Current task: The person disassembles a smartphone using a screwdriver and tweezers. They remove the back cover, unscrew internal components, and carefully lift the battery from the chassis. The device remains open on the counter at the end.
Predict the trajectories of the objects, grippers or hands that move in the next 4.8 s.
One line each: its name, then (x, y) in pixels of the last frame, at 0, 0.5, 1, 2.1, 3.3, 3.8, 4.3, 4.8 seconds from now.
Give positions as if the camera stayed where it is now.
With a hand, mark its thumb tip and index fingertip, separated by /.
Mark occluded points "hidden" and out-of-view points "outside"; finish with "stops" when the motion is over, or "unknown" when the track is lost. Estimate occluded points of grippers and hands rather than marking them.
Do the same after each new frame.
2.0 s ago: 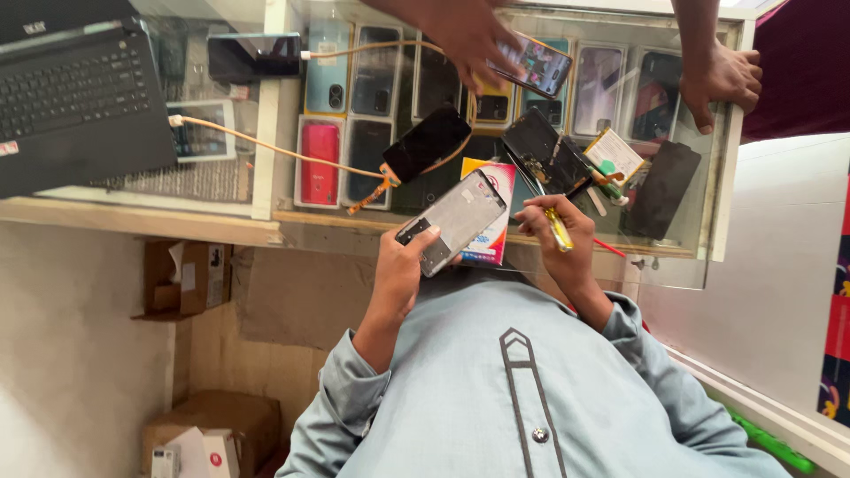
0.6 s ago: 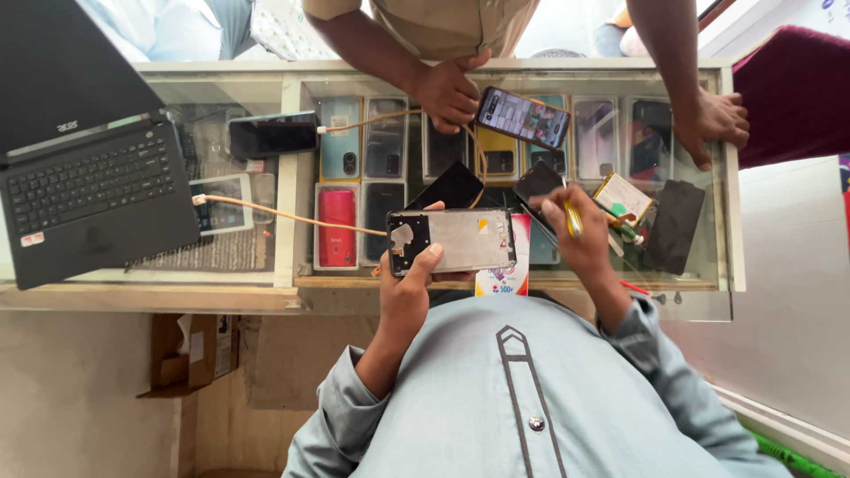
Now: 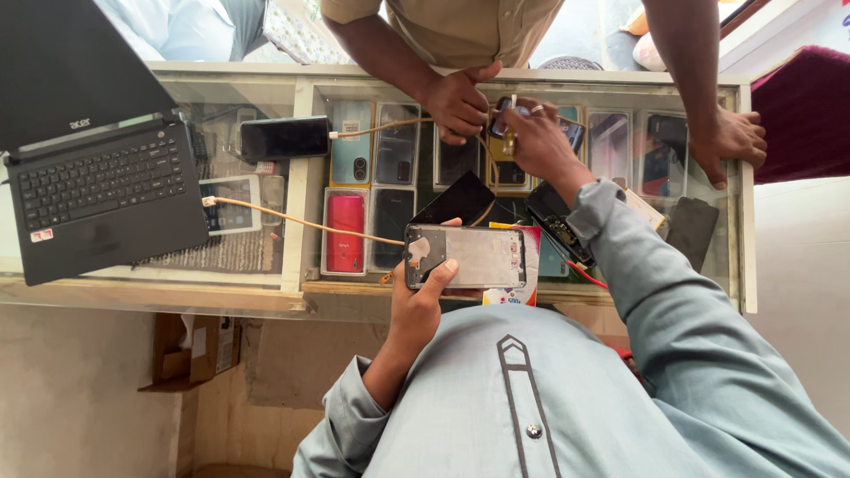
silver phone chassis frame: (465, 258) (468, 257) (465, 257) (466, 256) (478, 261) (478, 262) (479, 264) (484, 271)
yellow-handled screwdriver: (510, 130) (536, 119) (557, 111) (549, 115) (589, 155) (602, 131) (645, 174) (583, 295)
left hand: (451, 262)/(457, 225) (458, 262)/(462, 225) (454, 262)/(462, 227) (456, 261)/(463, 226) (467, 265)/(474, 231) (467, 266)/(474, 231) (469, 268)/(476, 235) (479, 274)/(476, 272)
right hand: (513, 140)/(503, 123) (522, 120)/(525, 112) (530, 98)/(544, 107) (530, 105)/(531, 106) (555, 173)/(585, 136) (568, 156)/(602, 122) (613, 157)/(615, 158) (566, 278)/(564, 273)

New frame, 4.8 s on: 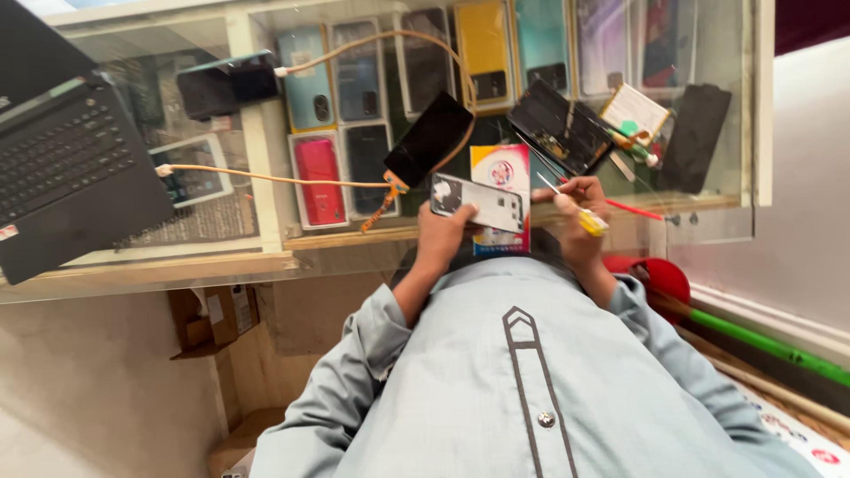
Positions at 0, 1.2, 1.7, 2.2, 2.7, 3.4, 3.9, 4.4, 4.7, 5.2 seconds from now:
silver phone chassis frame: (477, 203) (469, 166) (468, 167) (467, 165) (469, 165) (465, 166) (530, 219) (563, 246) (525, 239) (499, 238)
yellow-handled screwdriver: (582, 214) (552, 228) (562, 228) (557, 234) (550, 231) (658, 182) stops
left hand: (472, 207)/(469, 205) (488, 177)/(470, 175) (483, 175)/(467, 169) (485, 174)/(470, 172) (487, 173)/(470, 170) (465, 165)/(470, 168) (527, 223)/(533, 216) (564, 249)/(567, 243) (510, 188)/(511, 165) (481, 194)/(483, 177)
right hand: (563, 198)/(562, 193) (526, 212)/(536, 208) (531, 207)/(540, 208) (528, 208)/(539, 208) (523, 208)/(536, 204) (639, 179)/(652, 168) (551, 188)/(554, 180) (587, 172)/(558, 142) (543, 171)/(521, 158) (554, 185)/(556, 175)

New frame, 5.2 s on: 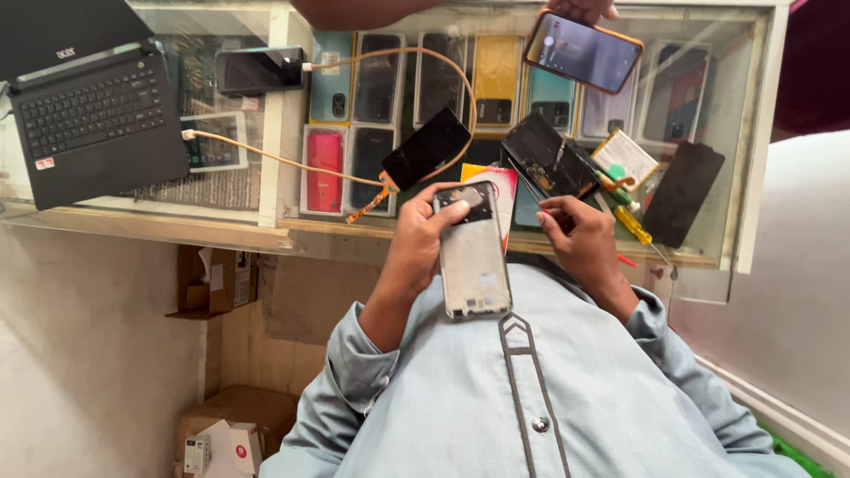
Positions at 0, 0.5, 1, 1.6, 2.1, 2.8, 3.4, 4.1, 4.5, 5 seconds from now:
silver phone chassis frame: (473, 251) (475, 254) (467, 246) (470, 235) (477, 224) stops
left hand: (462, 205)/(469, 191) (466, 216)/(470, 203) (456, 207)/(460, 196) (459, 195)/(463, 185) (469, 191)/(467, 182) stops
right hand: (541, 214)/(545, 206) (543, 227)/(550, 210) (571, 229)/(571, 221) (586, 231)/(594, 220) (613, 195)/(618, 185) (556, 150)/(575, 126) (521, 128)/(569, 75) (560, 132)/(618, 80) (605, 132)/(673, 87) (581, 128)/(630, 98)

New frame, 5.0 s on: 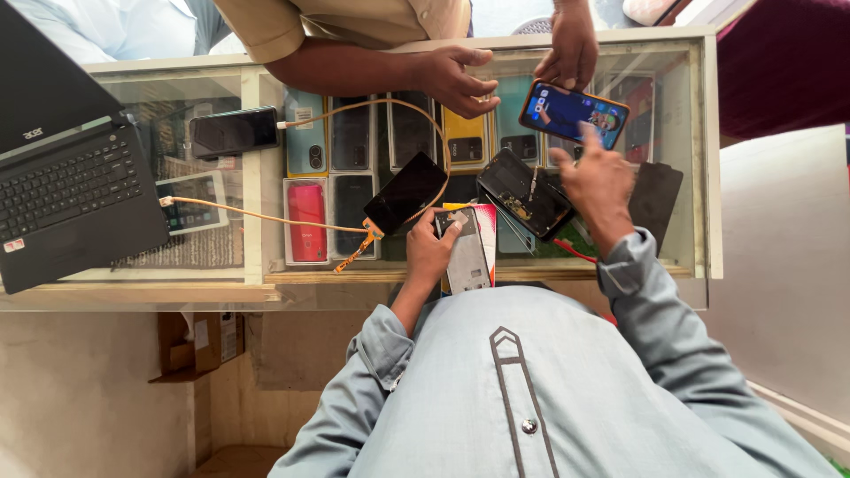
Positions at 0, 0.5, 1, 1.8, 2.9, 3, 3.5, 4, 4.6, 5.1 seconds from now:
right hand: (550, 155)/(591, 123) (565, 152)/(597, 113) (569, 153)/(599, 123) (580, 150)/(598, 106) (593, 149)/(633, 102) (594, 148)/(632, 100) (579, 148)/(611, 114) (537, 149)/(555, 122) (595, 146)/(629, 112) (581, 147)/(615, 108)

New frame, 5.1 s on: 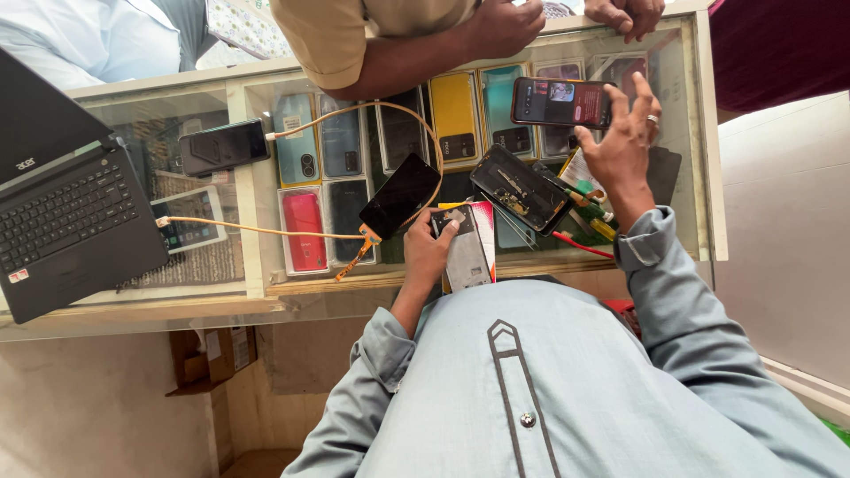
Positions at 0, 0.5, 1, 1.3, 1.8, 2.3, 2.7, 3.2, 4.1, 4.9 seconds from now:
silver phone chassis frame: (464, 247) (463, 249) (463, 248) (464, 247) (463, 249) (462, 248) (464, 248) (465, 247) (466, 245) (466, 274)
smartphone in orange case: (563, 102) (563, 102) (563, 102) (563, 102) (563, 102) (563, 102) (563, 102) (563, 102) (568, 79) (581, 118)
left hand: (454, 222)/(448, 216) (455, 222)/(447, 216) (455, 222)/(447, 216) (456, 223)/(448, 217) (455, 223)/(447, 216) (453, 222)/(446, 216) (455, 222)/(448, 216) (455, 221)/(447, 215) (457, 218)/(448, 213) (447, 241)/(449, 237)
right hand: (578, 134)/(610, 92) (550, 149)/(562, 107) (531, 143)/(549, 97) (520, 139)/(530, 91) (581, 134)/(613, 89) (547, 147)/(563, 100) (552, 144)/(573, 98) (551, 135)/(575, 69) (552, 140)/(574, 103) (603, 224)/(603, 220)

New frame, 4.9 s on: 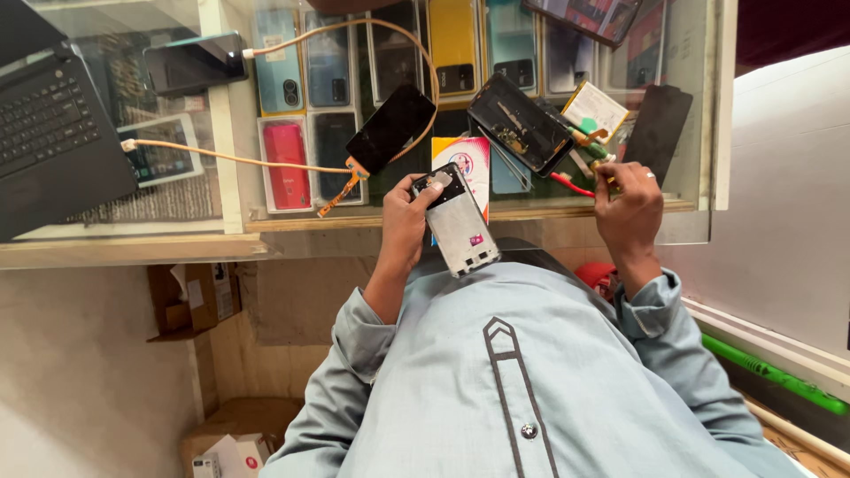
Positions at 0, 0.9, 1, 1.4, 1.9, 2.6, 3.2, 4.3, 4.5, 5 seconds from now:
silver phone chassis frame: (456, 220) (454, 239) (459, 238) (461, 237) (457, 234) (457, 230) stops
metal tweezers: (510, 163) (545, 156) (566, 169) (542, 198) (497, 236) (505, 252) (550, 192) (510, 253) (527, 260) (552, 220)
left hand: (438, 184)/(440, 181) (446, 203)/(444, 197) (451, 205)/(450, 198) (461, 203)/(462, 196) (460, 198)/(454, 190) stops
right hand: (600, 173)/(601, 168) (533, 176)/(538, 168) (554, 181)/(553, 173) (519, 190)/(527, 194) (490, 214)/(490, 202) (502, 249)/(500, 229) (537, 176)/(525, 177) (506, 226)/(503, 218) (520, 224)/(510, 215) (557, 198)/(530, 204)

